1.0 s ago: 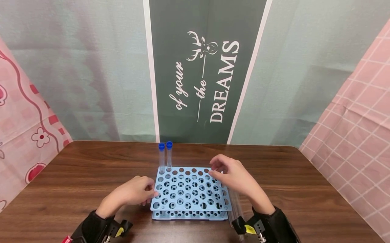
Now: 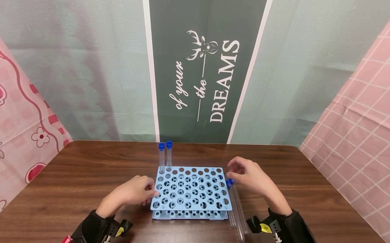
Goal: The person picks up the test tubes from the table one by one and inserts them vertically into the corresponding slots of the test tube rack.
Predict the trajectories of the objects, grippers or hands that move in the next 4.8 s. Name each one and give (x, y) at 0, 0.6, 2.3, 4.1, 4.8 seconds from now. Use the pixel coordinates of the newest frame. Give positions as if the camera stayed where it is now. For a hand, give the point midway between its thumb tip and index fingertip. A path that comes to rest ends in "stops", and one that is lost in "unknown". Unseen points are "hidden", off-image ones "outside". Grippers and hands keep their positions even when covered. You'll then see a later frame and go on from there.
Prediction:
clear test tube with blue cap: (239, 207) (239, 207) (240, 206) (243, 202) (244, 191)
right hand: (232, 173) (239, 180) (241, 191) (244, 189) (248, 178)

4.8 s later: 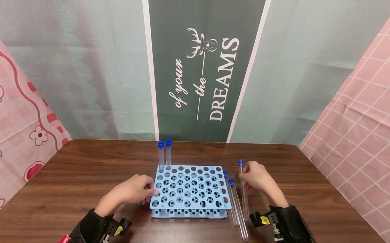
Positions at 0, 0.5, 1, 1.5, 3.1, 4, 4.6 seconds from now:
clear test tube with blue cap: (244, 190) (243, 184) (241, 177) (239, 169) (235, 164) (231, 157) (216, 154)
right hand: (247, 177) (246, 171) (247, 166) (247, 162) (243, 158) (238, 149) (223, 147)

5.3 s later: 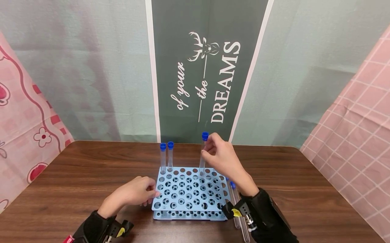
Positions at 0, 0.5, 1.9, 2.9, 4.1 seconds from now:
clear test tube with blue cap: (203, 156) (195, 155) (179, 153) (178, 158) (177, 162)
right hand: (208, 149) (200, 148) (183, 146) (181, 153) (180, 159)

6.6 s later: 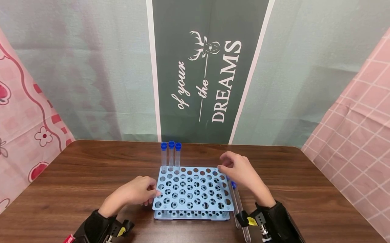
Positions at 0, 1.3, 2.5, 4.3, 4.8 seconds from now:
clear test tube with blue cap: (240, 211) (240, 211) (241, 212) (243, 208) (243, 199)
right hand: (224, 165) (240, 179) (241, 192) (242, 191) (244, 182)

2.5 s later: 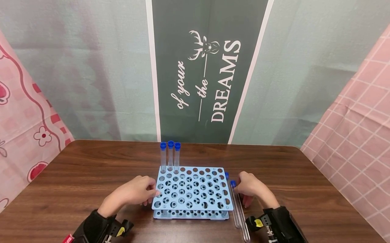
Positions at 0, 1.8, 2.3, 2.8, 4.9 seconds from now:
clear test tube with blue cap: (240, 211) (242, 207) (242, 199) (242, 189) (236, 167)
right hand: (241, 192) (241, 191) (243, 181) (244, 172) (242, 162)

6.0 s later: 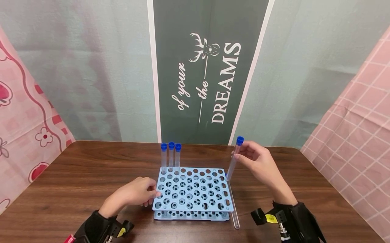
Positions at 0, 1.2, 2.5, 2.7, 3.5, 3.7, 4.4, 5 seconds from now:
clear test tube with blue cap: (233, 160) (204, 157) (186, 153) (185, 154) (185, 154) (185, 155) (184, 158) (184, 159)
right hand: (240, 154) (207, 151) (189, 146) (188, 147) (188, 148) (188, 149) (188, 156) (187, 158)

